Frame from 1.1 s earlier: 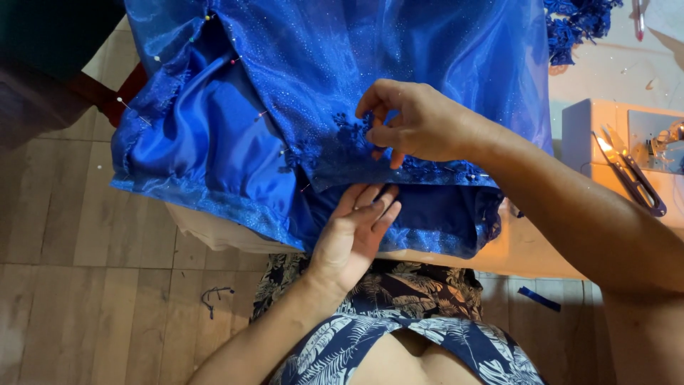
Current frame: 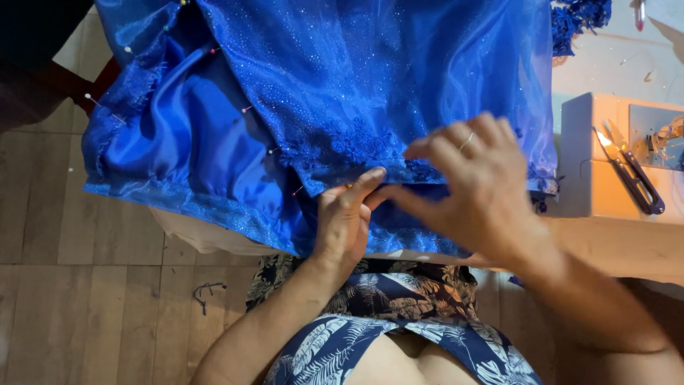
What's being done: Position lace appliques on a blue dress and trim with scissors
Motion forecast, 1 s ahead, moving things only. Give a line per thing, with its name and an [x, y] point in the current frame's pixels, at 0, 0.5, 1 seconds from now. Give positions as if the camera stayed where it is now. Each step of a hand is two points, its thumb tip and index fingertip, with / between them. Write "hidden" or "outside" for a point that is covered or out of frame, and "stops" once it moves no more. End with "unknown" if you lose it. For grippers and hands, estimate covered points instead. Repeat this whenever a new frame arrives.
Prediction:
blue lace applique: [356, 145] [367, 146] [370, 146]
right hand: [381, 180]/[413, 152] [399, 162]/[408, 169] [397, 169]/[401, 167]

